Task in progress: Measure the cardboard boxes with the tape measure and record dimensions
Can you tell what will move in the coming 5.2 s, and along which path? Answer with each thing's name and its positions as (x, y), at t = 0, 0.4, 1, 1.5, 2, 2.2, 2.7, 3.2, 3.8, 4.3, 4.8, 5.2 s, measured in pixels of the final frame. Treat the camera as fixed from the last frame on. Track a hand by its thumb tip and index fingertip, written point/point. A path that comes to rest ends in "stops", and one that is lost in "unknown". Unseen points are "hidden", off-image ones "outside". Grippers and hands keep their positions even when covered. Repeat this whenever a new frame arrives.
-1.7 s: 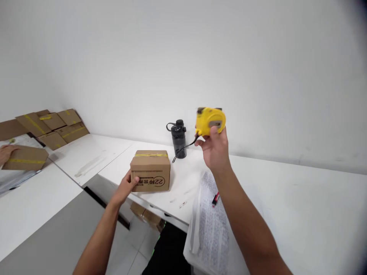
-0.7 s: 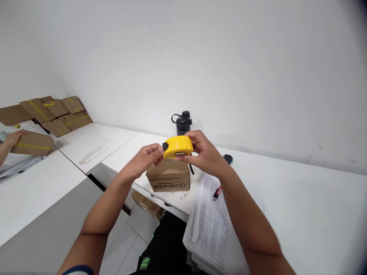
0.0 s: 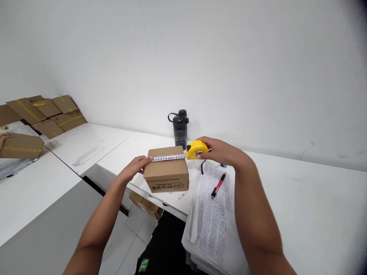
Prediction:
yellow tape measure: (197, 150) (195, 151) (194, 150) (195, 150) (195, 152) (198, 151) (210, 150) (220, 147) (224, 146) (202, 152) stops
left hand: (154, 157)/(150, 165) (155, 157)/(155, 164) (154, 157)/(154, 164) (153, 157)/(154, 163) (153, 157)/(154, 162) (153, 158)/(154, 163) (153, 157)/(153, 162) (153, 157)/(153, 163) (152, 157)/(153, 163) (153, 157)/(155, 162) (160, 158)/(159, 163) (159, 157)/(161, 161)
right hand: (200, 156)/(195, 148) (197, 157)/(195, 150) (195, 156)/(189, 140) (194, 154)/(189, 144) (195, 156)/(192, 147) (198, 156)/(191, 145) (210, 154)/(204, 144) (220, 151)/(215, 142) (223, 150)/(220, 141) (201, 158)/(195, 148) (201, 155)/(196, 147) (247, 138)/(260, 105)

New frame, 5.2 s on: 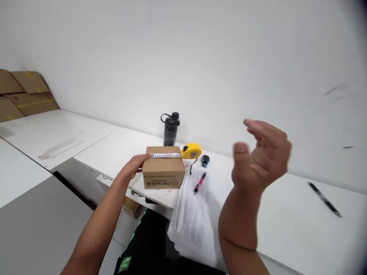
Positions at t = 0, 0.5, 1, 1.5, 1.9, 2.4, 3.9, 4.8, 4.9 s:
red pen: (200, 183) (201, 184) (232, 209) (228, 205) (230, 207) (230, 204) (237, 223) (211, 204) (211, 204)
left hand: (152, 154)/(152, 159) (154, 152)/(145, 157) (154, 152)/(150, 146) (154, 152)/(147, 147) (155, 151)/(147, 147) (155, 152)/(147, 147) (153, 155)/(150, 156) (147, 154)/(141, 162) (148, 154)/(142, 162)
right hand: (237, 140)/(248, 116) (209, 181)/(204, 181) (218, 191)/(214, 199) (214, 194)/(216, 206) (215, 195)/(215, 205) (217, 194)/(219, 207) (218, 196)/(215, 203) (198, 152)/(202, 139) (187, 145)/(187, 140)

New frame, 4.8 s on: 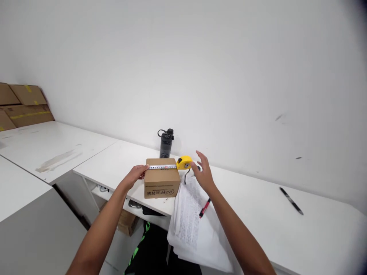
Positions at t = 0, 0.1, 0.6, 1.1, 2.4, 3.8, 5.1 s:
small printed cardboard box: (162, 178) (162, 178) (163, 177) (163, 176) (164, 175) (160, 181) (183, 172)
yellow tape measure: (184, 163) (184, 163) (184, 164) (184, 163) (190, 173) (152, 162) (244, 252)
left hand: (149, 165)/(143, 173) (150, 165)/(144, 173) (151, 165)/(146, 172) (151, 165)/(147, 171) (151, 165)/(147, 171) (148, 166)/(143, 173) (235, 247)/(215, 247)
right hand: (191, 163)/(194, 152) (182, 157)/(182, 153) (185, 157)/(181, 159) (186, 157)/(183, 159) (194, 167)/(190, 169) (148, 157)/(151, 160) (257, 259)/(249, 246)

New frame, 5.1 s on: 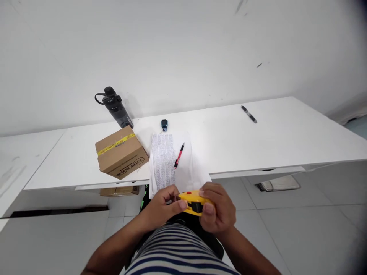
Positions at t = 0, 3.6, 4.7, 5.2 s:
yellow tape measure: (194, 202) (110, 136) (109, 195) (134, 133)
red pen: (179, 155) (188, 159) (160, 154) (160, 154)
left hand: (185, 203)/(175, 203) (118, 143)/(104, 128) (97, 208)/(102, 199) (83, 168)/(85, 180)
right hand: (203, 206)/(195, 198) (175, 156)/(184, 164) (108, 198)/(96, 184) (136, 138)/(132, 123)

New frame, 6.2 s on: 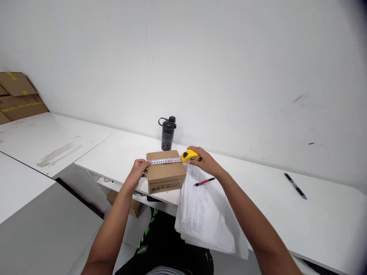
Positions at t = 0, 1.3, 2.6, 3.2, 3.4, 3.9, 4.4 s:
small printed cardboard box: (166, 171) (166, 171) (166, 171) (166, 171) (165, 165) (145, 172) (148, 167)
yellow tape measure: (190, 156) (164, 180) (174, 186) (199, 200) (197, 196) (179, 166) (149, 184)
left hand: (152, 160)/(145, 162) (150, 167)/(149, 175) (168, 148)/(163, 148) (206, 179)/(197, 176) (192, 182)/(187, 159) (139, 183)/(125, 162) (137, 180)/(141, 177)
right hand: (189, 161)/(187, 150) (165, 181)/(157, 182) (170, 192)/(179, 176) (189, 202)/(207, 194) (194, 198)/(205, 191) (172, 170)/(186, 159) (150, 189)/(148, 176)

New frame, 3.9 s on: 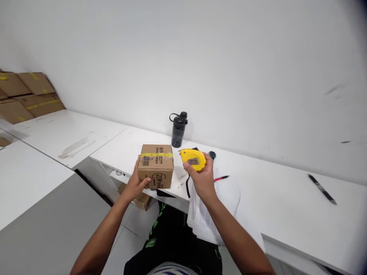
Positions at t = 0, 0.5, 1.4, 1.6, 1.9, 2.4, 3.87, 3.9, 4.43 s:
yellow tape measure: (193, 160) (164, 176) (183, 151) (182, 151) (190, 168) (229, 254) (219, 165) stops
red pen: (220, 178) (220, 178) (220, 178) (220, 178) (220, 178) (220, 178) (251, 186) (251, 189) (245, 190)
left hand: (151, 175)/(138, 155) (153, 171)/(155, 170) (148, 154)/(141, 158) (146, 152)/(141, 161) (153, 158)/(149, 162) (227, 274)/(225, 239) (225, 171)/(219, 162) (225, 172)/(220, 162) (226, 168)/(221, 162)
right hand: (186, 163)/(199, 153) (165, 181)/(164, 168) (184, 157)/(180, 140) (185, 156)/(181, 141) (198, 169)/(194, 166) (221, 256)/(236, 250) (232, 182)/(231, 187) (233, 181)/(230, 188) (227, 184)/(232, 196)

